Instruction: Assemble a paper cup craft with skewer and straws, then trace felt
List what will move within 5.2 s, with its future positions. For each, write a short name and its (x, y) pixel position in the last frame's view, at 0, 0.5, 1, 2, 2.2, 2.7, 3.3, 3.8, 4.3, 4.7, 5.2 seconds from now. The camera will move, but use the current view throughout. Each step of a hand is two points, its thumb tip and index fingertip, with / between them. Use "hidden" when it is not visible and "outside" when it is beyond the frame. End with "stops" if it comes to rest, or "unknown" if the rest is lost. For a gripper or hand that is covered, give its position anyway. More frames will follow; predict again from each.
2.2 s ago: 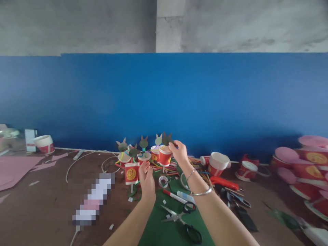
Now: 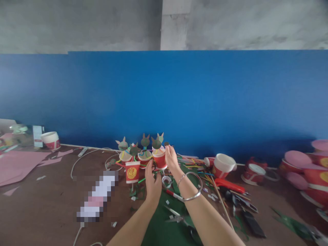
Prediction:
red paper cup: (223, 166) (223, 166) (223, 166) (223, 166) (223, 166) (223, 166) (223, 166) (223, 166) (222, 163) (220, 162) (224, 147)
left hand: (158, 172)/(152, 160) (159, 173)/(153, 160) (158, 173)/(154, 159) (156, 174)/(153, 159) (156, 173)/(153, 159) (156, 172)/(153, 159) (157, 173)/(154, 159) (169, 181)/(175, 171) (178, 191)/(186, 186) (176, 190)/(185, 184) (178, 189)/(178, 173)
right hand: (167, 146)/(162, 146) (162, 145)/(162, 151) (162, 145)/(160, 148) (167, 150)/(165, 154) (167, 152)/(165, 155) (167, 153)/(164, 154) (166, 152)/(163, 155) (188, 169)/(185, 166) (225, 165)/(221, 166) (226, 162)/(221, 162) (225, 153)/(225, 157)

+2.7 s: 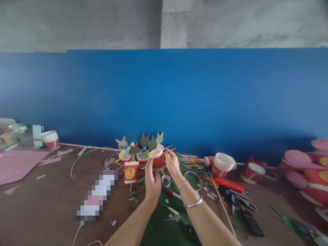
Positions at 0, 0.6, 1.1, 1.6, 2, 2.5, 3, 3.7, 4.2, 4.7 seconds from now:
red paper cup: (223, 165) (223, 165) (223, 165) (221, 163) (219, 161) (223, 147) (170, 176) (162, 184) (173, 190) (166, 185)
black-handled scissors: (179, 218) (179, 218) (179, 218) (179, 218) (179, 218) (179, 218) (179, 218) (186, 193) (188, 207) (189, 215)
left hand: (156, 171)/(153, 159) (156, 172)/(154, 158) (169, 181)/(174, 170) (177, 190)/(185, 185) (176, 189)/(184, 183) (178, 188)/(177, 172) (178, 185)/(168, 171) (164, 182)/(163, 171) (180, 202)/(174, 180) (168, 188)/(165, 180)
right hand: (167, 152)/(163, 154) (166, 151)/(162, 154) (188, 169)/(184, 165) (225, 164)/(220, 165) (225, 161)/(220, 161) (225, 152)/(225, 156) (192, 194)/(186, 193) (189, 194)/(187, 177) (182, 197)/(179, 183) (185, 206)/(176, 191)

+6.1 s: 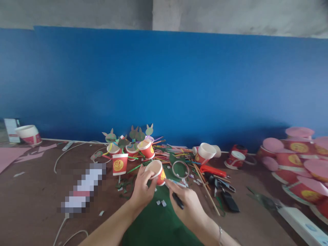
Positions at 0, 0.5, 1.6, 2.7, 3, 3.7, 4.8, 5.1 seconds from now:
black-handled scissors: (176, 197) (180, 192) (179, 195) (173, 202) (181, 196) (181, 196) (181, 191) (182, 195)
left hand: (155, 177)/(155, 182) (156, 178)/(156, 180) (155, 178)/(157, 180) (156, 178)/(157, 179) (155, 178)/(157, 179) (155, 178)/(157, 179) (161, 180)/(151, 160) (159, 179)/(155, 166)
right hand: (172, 194)/(163, 180) (170, 188)/(163, 182) (170, 189)/(163, 182) (173, 202)/(162, 182) (170, 187)/(162, 183) (170, 187)/(162, 183) (168, 185)/(162, 181) (171, 183)/(163, 185)

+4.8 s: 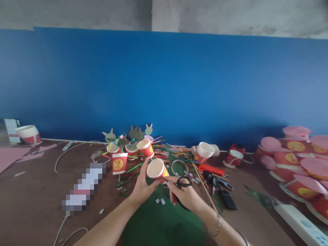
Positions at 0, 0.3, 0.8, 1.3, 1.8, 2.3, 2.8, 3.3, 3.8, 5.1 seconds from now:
red paper cup: (157, 171) (158, 172) (149, 168) (159, 180) (161, 176) (161, 178) (161, 176) (157, 175) stops
black-handled scissors: (179, 189) (181, 192) (184, 185) (181, 191) (179, 195) (177, 196) (175, 196) (175, 195) (176, 191) (177, 199)
left hand: (160, 179)/(150, 159) (158, 178)/(154, 165) (156, 173)/(147, 160) (157, 176)/(161, 169) (164, 185)/(160, 168) (167, 189)/(164, 171) (165, 186)/(157, 163) (156, 179)/(156, 179) (154, 176)/(155, 176) (157, 179)/(158, 180)
right hand: (167, 183)/(161, 179) (170, 182)/(162, 183) (176, 172)/(170, 171) (167, 182)/(168, 181) (168, 184)/(166, 179) (167, 185)/(165, 183) (167, 184)/(163, 181) (167, 184)/(169, 177) (165, 184)/(163, 195) (164, 180)/(157, 194)

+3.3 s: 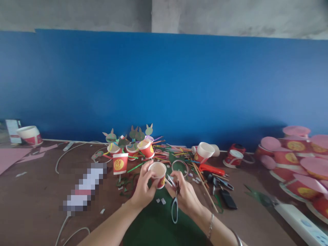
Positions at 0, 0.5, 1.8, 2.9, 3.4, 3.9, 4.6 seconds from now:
right hand: (167, 184)/(169, 177) (166, 184)/(164, 195) (165, 180)/(158, 194) (166, 189)/(166, 196) (167, 180)/(159, 195) (166, 184)/(163, 196) (166, 181)/(160, 197)

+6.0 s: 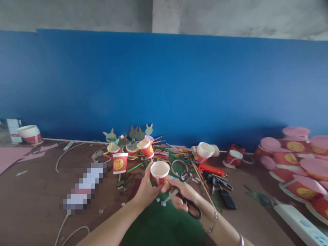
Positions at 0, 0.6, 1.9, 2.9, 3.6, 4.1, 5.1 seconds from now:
red paper cup: (160, 174) (150, 168) (162, 178) stops
black-handled scissors: (182, 195) (167, 203) (167, 207) stops
wooden skewer: (206, 189) (206, 189) (184, 166) (188, 202) (188, 205) stops
left hand: (164, 183)/(154, 162) (155, 173)/(149, 162) (167, 188)/(162, 168) (169, 187)/(163, 171) stops
right hand: (168, 176)/(161, 192) (175, 204)/(168, 187) (186, 160)/(182, 166) (172, 185)/(168, 186) (171, 186)/(167, 187) stops

